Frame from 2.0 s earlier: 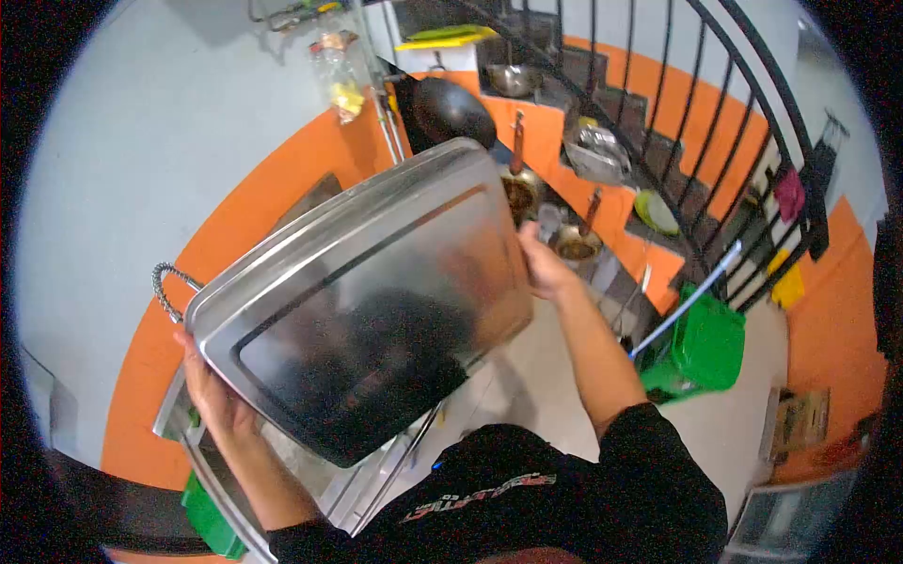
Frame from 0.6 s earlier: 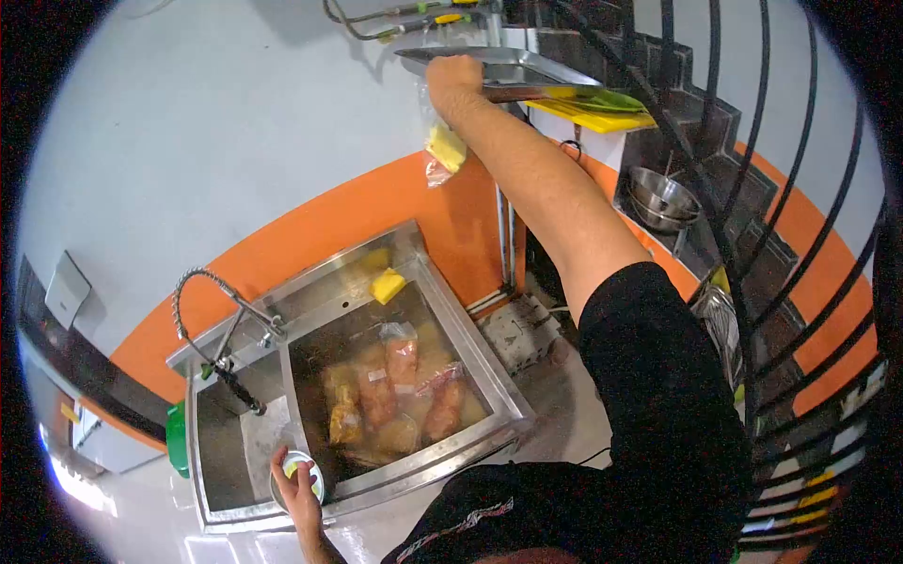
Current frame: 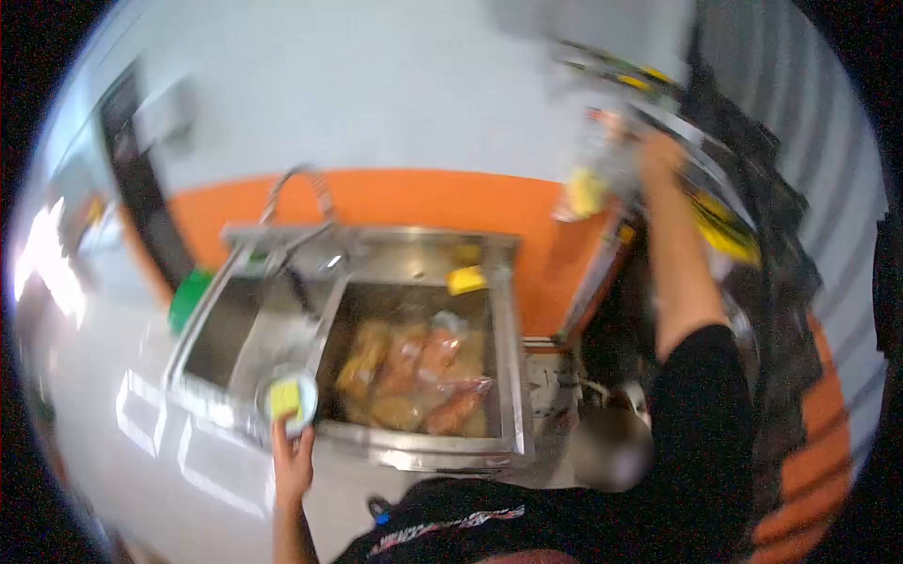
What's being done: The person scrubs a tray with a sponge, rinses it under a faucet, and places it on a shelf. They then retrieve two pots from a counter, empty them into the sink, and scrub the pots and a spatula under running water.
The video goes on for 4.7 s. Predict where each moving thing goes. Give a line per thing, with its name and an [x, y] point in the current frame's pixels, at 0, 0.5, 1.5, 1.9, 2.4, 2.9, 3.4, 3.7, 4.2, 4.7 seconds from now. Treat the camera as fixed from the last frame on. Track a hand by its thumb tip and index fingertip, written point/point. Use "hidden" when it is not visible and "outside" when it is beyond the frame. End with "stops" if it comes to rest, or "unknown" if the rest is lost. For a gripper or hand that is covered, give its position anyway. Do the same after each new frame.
large steel tray: [684, 158] [695, 175] hidden hidden hidden hidden hidden hidden hidden hidden
small metal bowl with yellow sponge: [286, 399] [363, 415] stops
left hand: [310, 431]/[292, 409] [326, 530]/[319, 527] [270, 522]/[273, 524] [192, 518]/[194, 520] [177, 382]/[177, 377] [183, 366]/[184, 360] stops
right hand: [639, 136]/[652, 139] [698, 185]/[710, 177] [365, 352]/[368, 356] [280, 301]/[284, 307] [308, 259]/[301, 262] [303, 246]/[299, 246] [306, 247]/[297, 244] [322, 240]/[327, 243] [278, 372]/[285, 372] [275, 374]/[278, 368]

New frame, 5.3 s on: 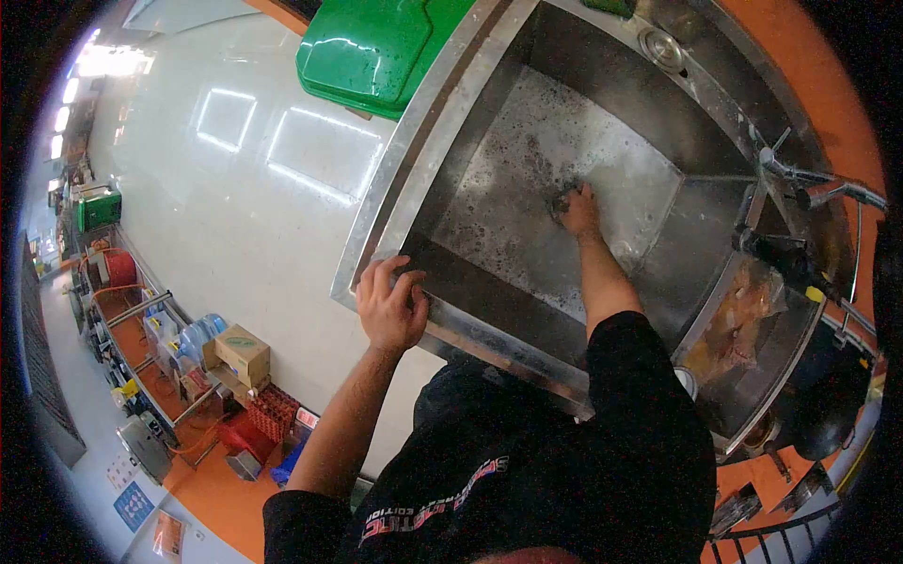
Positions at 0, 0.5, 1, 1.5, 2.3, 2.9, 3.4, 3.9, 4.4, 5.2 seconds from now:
metal drain strainer basket: [567, 204] [567, 201] [571, 198] [576, 194] [554, 232] [546, 232] [544, 217] [380, 62] [325, 22] [540, 79]
left hand: [414, 285]/[420, 273] [414, 286]/[419, 272] [414, 286]/[418, 274] [411, 290]/[410, 275] [251, 363]/[253, 363] [252, 350]/[257, 348] [247, 341]/[251, 339] [259, 336]/[262, 335] [261, 358]/[265, 360] [232, 308]/[236, 310]
right hand: [561, 208]/[571, 189] [560, 203]/[581, 190] [560, 202]/[577, 201] [563, 200]/[590, 176] [537, 222]/[590, 209] [528, 211]/[595, 230] [539, 191]/[608, 236] [361, 56]/[430, 48] [316, 26]/outside [525, 79]/[558, 102]

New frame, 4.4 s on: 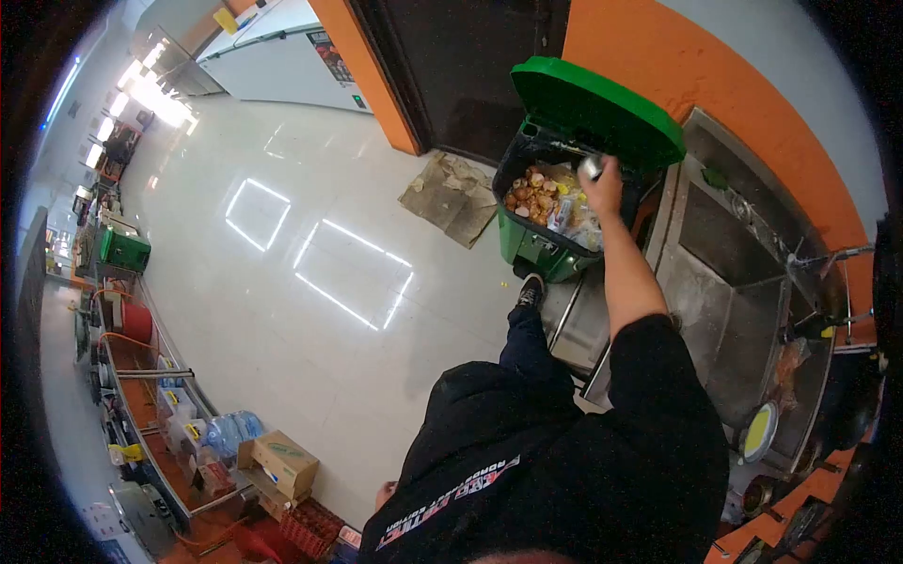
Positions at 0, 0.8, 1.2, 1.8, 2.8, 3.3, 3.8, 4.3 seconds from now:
metal drain strainer basket: [591, 168] [722, 246] [695, 323] [685, 314] [677, 322] stops
left hand: [397, 475]/[397, 478] [384, 420]/[382, 422] [380, 390]/[377, 389] [385, 366]/[386, 363] [432, 337]/[436, 329] unknown
right hand: [579, 166]/[604, 153] [713, 246]/[723, 259] [701, 323]/[714, 331] [684, 317]/[696, 313] [706, 330]/[703, 335] unknown

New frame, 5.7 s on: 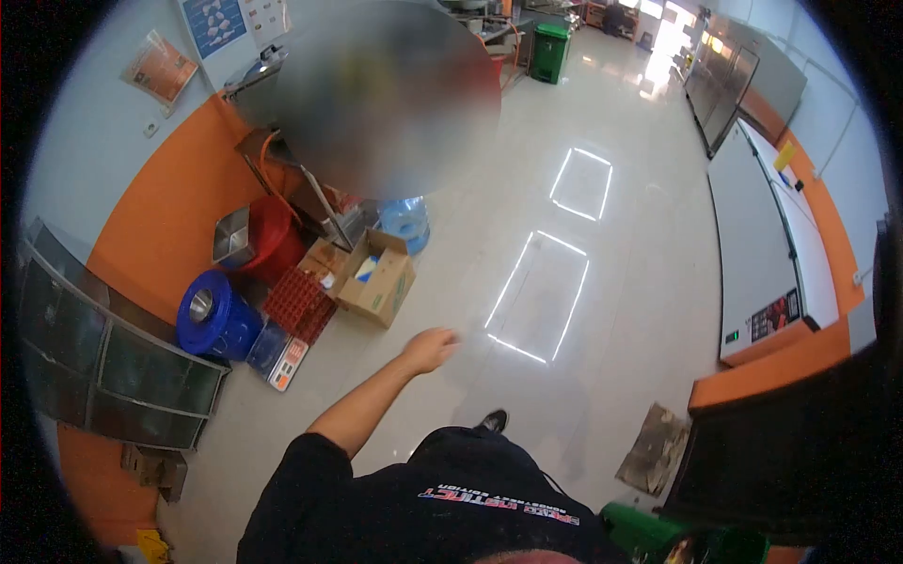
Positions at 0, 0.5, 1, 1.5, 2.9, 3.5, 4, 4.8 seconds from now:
aluminium saucepan with black handle: hidden hidden hidden hidden [386, 17] [384, 15] [401, 6] [428, 6]
aluminium saucepan with black handle: hidden hidden hidden [439, 35] [439, 35] [432, 33] [428, 21] [409, 18]
left hand: [452, 351]/[450, 346] [337, 412]/[333, 415] [429, 126]/[429, 128] [408, 200]/[401, 207] [393, 24]/[391, 30] [388, 27]/[390, 29] [404, 19]/[405, 21] [442, 22]/[443, 25]
right hand: [580, 538]/[582, 539] [590, 228]/[590, 231] [575, 282]/[580, 289] [553, 134]/[555, 137] [463, 29]/[466, 32] [445, 28]/[447, 31] [447, 13]/[447, 15] [443, 6]/[441, 8]

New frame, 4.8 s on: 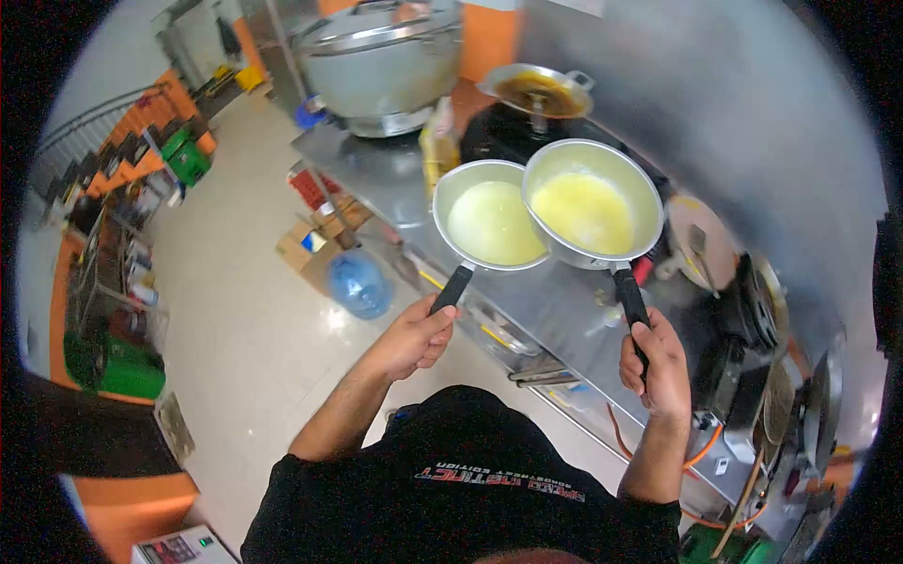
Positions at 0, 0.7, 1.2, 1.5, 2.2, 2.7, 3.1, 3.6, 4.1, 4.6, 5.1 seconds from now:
aluminium saucepan with black handle: [491, 216] [171, 250] [123, 282] [100, 296] [86, 253] [74, 262] [76, 261] [78, 277] [77, 284] [91, 288] [101, 299]
aluminium saucepan with black handle: [593, 203] [233, 205] [151, 202] [122, 217] [106, 212] [84, 224] [79, 232] [80, 252] [82, 260] [96, 278] [99, 280]
left hand: [452, 304]/[455, 312] [193, 303]/[195, 309] [138, 313]/[140, 319] [112, 318]/[114, 323] [90, 266]/[91, 268] [78, 268]/[79, 271] [79, 263]/[80, 264] [82, 277]/[81, 281] [81, 282]/[81, 286] [95, 283]/[98, 282] [107, 291]/[111, 293]
right hand: [636, 322]/[628, 319] [248, 239]/[252, 241] [168, 208]/[169, 210] [135, 220]/[135, 223] [115, 213]/[116, 215] [92, 221]/[93, 222] [85, 231]/[87, 232] [86, 246]/[86, 245] [88, 256]/[88, 255] [101, 270]/[103, 270] [84, 264]/[83, 260]

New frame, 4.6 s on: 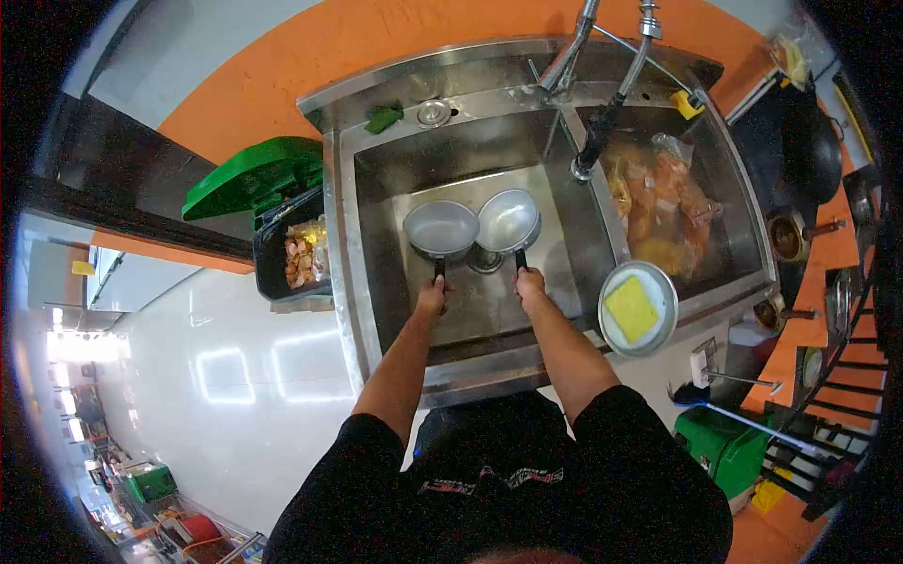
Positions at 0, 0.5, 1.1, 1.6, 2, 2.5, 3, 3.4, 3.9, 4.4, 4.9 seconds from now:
aluminium saucepan with black handle: [508, 221] [511, 222] [511, 222] [511, 222] [511, 222] [511, 222] [511, 222] [511, 222] [511, 222] [509, 217] [503, 202]
black spray nozzle on spring hose: [595, 138] [595, 138] [595, 138] [595, 138] [595, 138] [574, 147] [550, 163] [540, 153] [565, 142] [569, 158] [587, 150]
left hand: [442, 270]/[445, 279] [444, 282]/[441, 290] [415, 386]/[409, 370] [419, 395]/[409, 374] [421, 397]/[407, 372] [429, 370]/[413, 345] [473, 214]/[480, 225] [450, 303]/[435, 295] [469, 300]/[451, 292] [539, 273]/[528, 277] [517, 267]/[509, 268]
right hand: [521, 261]/[516, 270] [539, 203]/[564, 188] [514, 76]/[529, 58] [535, 111]/[524, 104] [560, 200]/[584, 201] [535, 141]/[541, 153] [509, 146]/[507, 168] [502, 133]/[505, 148] [532, 125]/[532, 138] [530, 138]/[531, 151] [551, 130]/[550, 142]

